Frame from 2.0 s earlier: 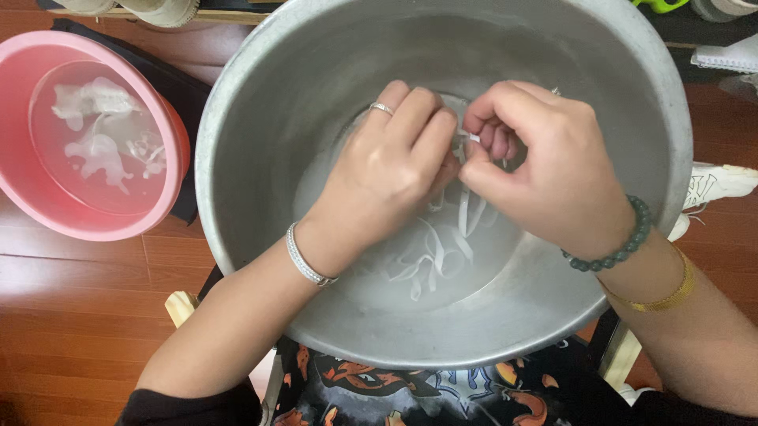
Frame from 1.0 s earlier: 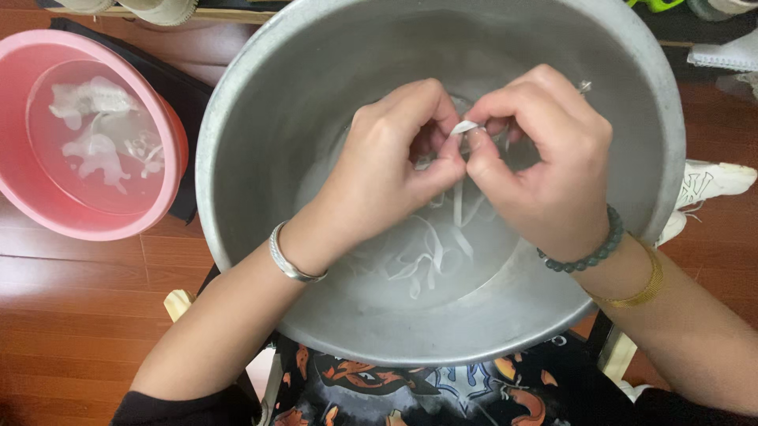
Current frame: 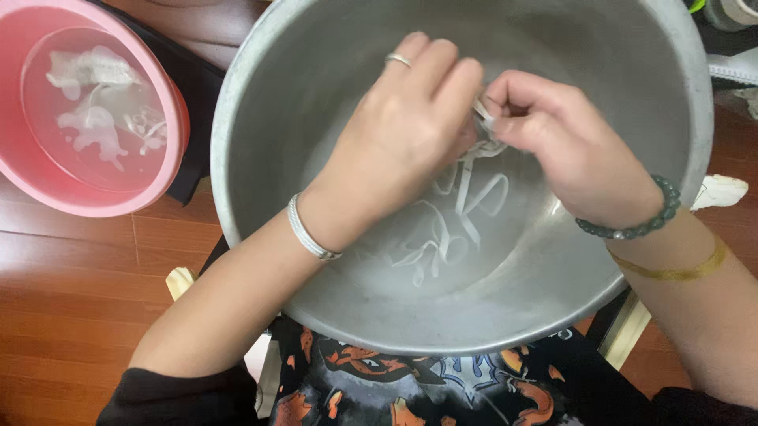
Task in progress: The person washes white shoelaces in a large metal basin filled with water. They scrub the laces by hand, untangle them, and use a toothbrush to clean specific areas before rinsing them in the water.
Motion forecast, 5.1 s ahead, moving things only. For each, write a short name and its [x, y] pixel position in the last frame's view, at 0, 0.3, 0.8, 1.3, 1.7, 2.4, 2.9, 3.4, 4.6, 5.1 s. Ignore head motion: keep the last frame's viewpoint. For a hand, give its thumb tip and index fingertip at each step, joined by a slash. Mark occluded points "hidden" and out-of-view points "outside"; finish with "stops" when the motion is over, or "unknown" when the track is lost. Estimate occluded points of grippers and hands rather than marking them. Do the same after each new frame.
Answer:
tangled white shoelaces: [480, 144] [485, 139] [473, 140] [461, 140] [455, 131] [462, 133] [457, 132] [474, 136] [459, 142] [459, 132]
left hand: [461, 121]/[458, 96] [487, 116]/[468, 99] [452, 81]/[446, 37] [437, 100]/[431, 49] [408, 107]/[409, 99] [433, 111]/[440, 103] [433, 58]/[442, 81] [440, 91]/[415, 119] [443, 118]/[414, 135] [450, 71]/[428, 107]
right hand: [495, 126]/[490, 133] [493, 117]/[491, 132] [484, 129]/[487, 138] [484, 146]/[487, 153] [486, 142]/[495, 148] [483, 149]/[492, 153] [482, 136]/[486, 147] [498, 120]/[501, 131] [482, 125]/[485, 135] [476, 129]/[496, 124]

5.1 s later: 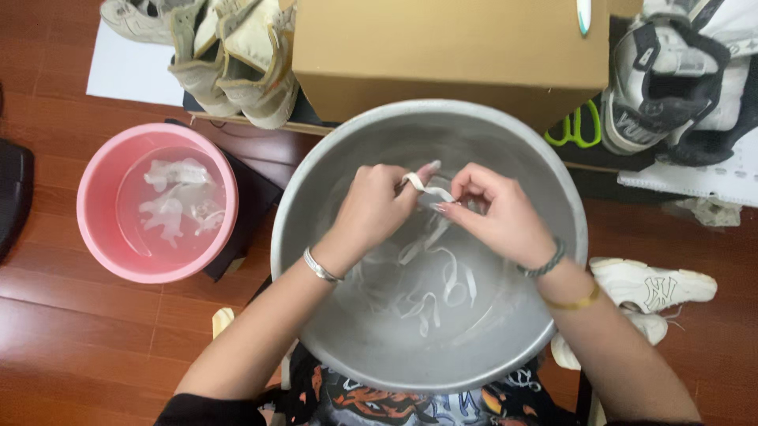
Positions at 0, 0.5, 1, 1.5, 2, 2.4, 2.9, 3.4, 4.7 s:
tangled white shoelaces: [434, 207] [433, 204] [431, 205] [436, 207] [439, 210] [426, 205] [430, 209] [444, 222] [428, 203]
left hand: [426, 170]/[414, 191] [419, 161]/[415, 195] [434, 178]/[438, 175] [396, 149]/[408, 161] [393, 210]/[381, 219] [403, 164]/[432, 180] [397, 172]/[407, 189] [381, 217]/[371, 227] [401, 168]/[418, 183]
right hand: [444, 205]/[457, 202] [447, 200]/[448, 197] [443, 214]/[441, 211] [451, 217]/[451, 215] [455, 214]/[455, 215] [437, 222]/[435, 221] [441, 220]/[439, 222] [456, 218]/[454, 220] [448, 215]/[443, 219]

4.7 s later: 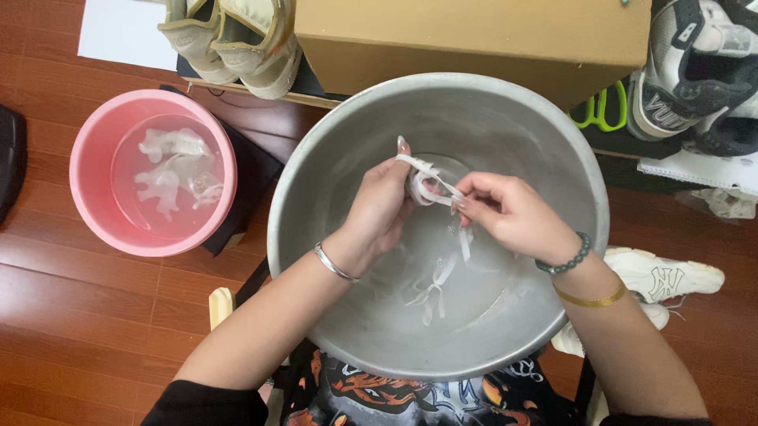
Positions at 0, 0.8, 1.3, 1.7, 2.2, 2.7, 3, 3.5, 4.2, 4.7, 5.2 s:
tangled white shoelaces: [438, 192] [451, 199] [456, 192] [433, 194] [452, 207] [451, 207] [452, 199] [457, 189] [463, 182] stops
left hand: [410, 153]/[428, 170] [415, 167]/[390, 188] [395, 161]/[390, 164] [402, 138]/[420, 158] [408, 157]/[397, 189] [411, 186]/[401, 186] [439, 184]/[430, 183] [456, 162]/[448, 141] [447, 173]/[457, 163] [453, 183]/[468, 158] [452, 190]/[471, 167]
right hand: [459, 205]/[453, 209] [460, 209]/[460, 211] [470, 203]/[466, 205] [451, 216]/[445, 216] [466, 216]/[460, 221] [463, 210]/[462, 207] [479, 191]/[487, 186] [475, 193]/[483, 169] [488, 177]/[499, 165] [478, 173]/[480, 155] [481, 172]/[484, 160]

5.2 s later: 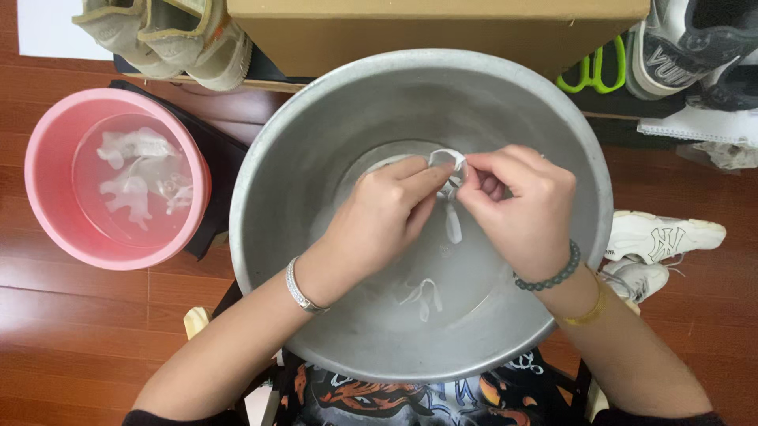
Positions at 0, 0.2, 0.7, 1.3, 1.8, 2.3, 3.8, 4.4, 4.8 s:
left hand: [434, 192]/[452, 166] [442, 178]/[449, 147] [443, 174]/[444, 160] [450, 177]/[446, 168] [451, 173]/[448, 163] [450, 175]/[447, 172] [451, 183]/[441, 183] stops
right hand: [465, 168]/[467, 155] [468, 167]/[469, 153] [462, 179]/[455, 153] [462, 181]/[468, 160] [459, 177]/[463, 153] [464, 178]/[463, 153] [470, 186]/[468, 160] [463, 192]/[460, 159] [460, 198]/[458, 162]

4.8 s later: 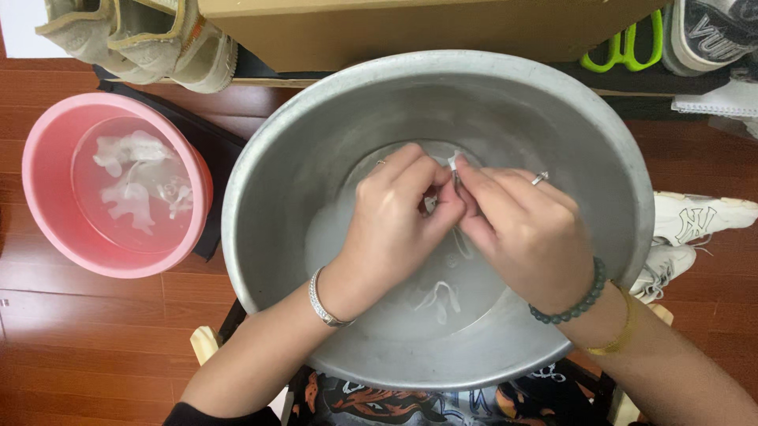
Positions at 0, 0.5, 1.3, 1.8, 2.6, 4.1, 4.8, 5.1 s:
tangled white shoelaces: [451, 183] [456, 178] [457, 192] [463, 199] [459, 188] [435, 190] stops
left hand: [452, 187]/[441, 187] [453, 185]/[439, 187] [449, 185]/[445, 187] [445, 195]/[448, 196] [455, 199]/[444, 200] [409, 190]/[394, 191] [424, 202]/[423, 162] [410, 185]/[416, 162]
right hand: [461, 200]/[457, 162] [466, 195]/[466, 163] [469, 187]/[464, 165] [476, 190]/[475, 171] [469, 189]/[475, 175] [527, 169]/[524, 155] [473, 175]/[472, 158] [513, 155]/[496, 147]

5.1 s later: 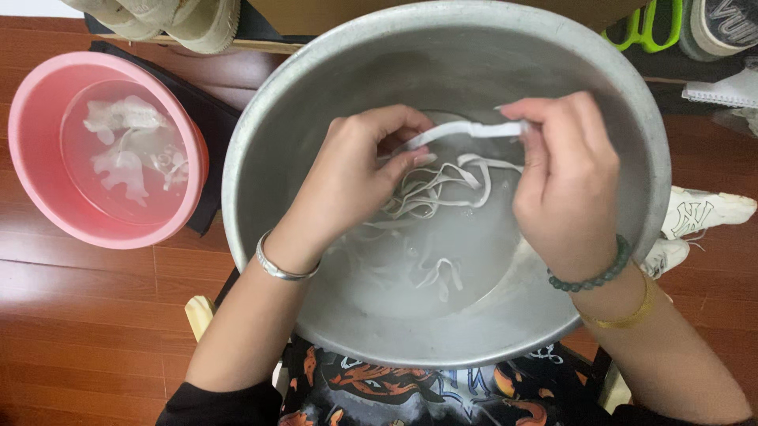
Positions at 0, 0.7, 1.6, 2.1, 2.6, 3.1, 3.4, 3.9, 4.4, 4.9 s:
tangled white shoelaces: [450, 160] [434, 182] [437, 201] [451, 209] [455, 194] [449, 189] [448, 188] [448, 181] [449, 195] [447, 208]
left hand: [422, 154]/[429, 130] [416, 169]/[422, 161] [419, 198]/[420, 195] [437, 172]/[431, 190] [455, 174]/[471, 188] [447, 185]/[462, 188] [444, 178]/[459, 184] [441, 177]/[462, 189] [433, 184]/[436, 204] [436, 182]/[424, 189]
right hand: [532, 123]/[516, 113] [448, 182]/[460, 174] [452, 192]/[463, 192] [457, 186]/[456, 201] [469, 171]/[470, 174] [461, 178]/[463, 182] [457, 181]/[462, 185] [451, 173]/[460, 181] [469, 184]/[474, 193] [449, 210]/[448, 206]

